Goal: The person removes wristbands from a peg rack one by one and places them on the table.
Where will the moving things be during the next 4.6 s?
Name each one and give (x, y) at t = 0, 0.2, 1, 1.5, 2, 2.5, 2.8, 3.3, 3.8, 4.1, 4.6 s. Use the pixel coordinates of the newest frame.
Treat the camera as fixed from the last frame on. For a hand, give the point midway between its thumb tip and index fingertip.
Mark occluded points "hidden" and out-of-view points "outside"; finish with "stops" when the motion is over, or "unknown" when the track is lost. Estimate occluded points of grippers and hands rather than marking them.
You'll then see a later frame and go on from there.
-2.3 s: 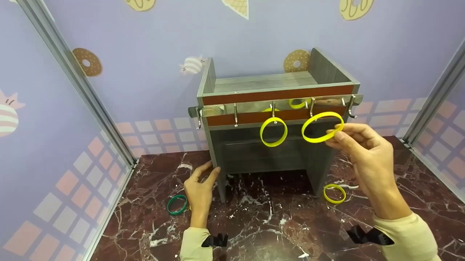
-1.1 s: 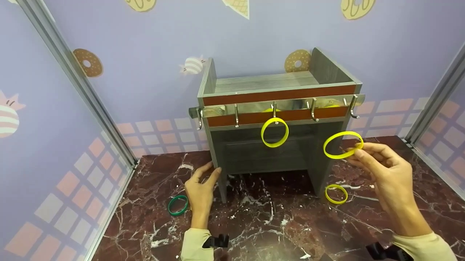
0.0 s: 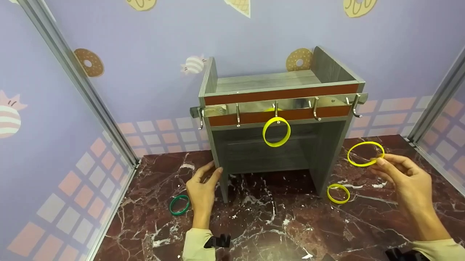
yellow wristband: (365, 154) (366, 156) (367, 168) (364, 173) (363, 180) (361, 188) (361, 190) stops
right hand: (375, 156) (376, 158) (375, 167) (372, 172) (371, 179) (366, 186) (365, 191) (372, 191) (355, 175) (334, 172) (313, 160)

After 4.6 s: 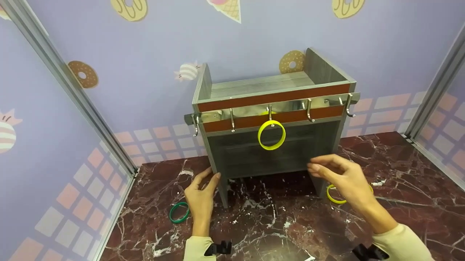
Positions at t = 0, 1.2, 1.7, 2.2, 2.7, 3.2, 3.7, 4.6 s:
yellow wristband: (272, 135) (272, 135) (272, 135) (279, 127) (293, 122) (310, 123) (325, 134) (357, 149)
right hand: (310, 161) (282, 140) (282, 136) (291, 128) (305, 124) (321, 126) (337, 136) (367, 151)

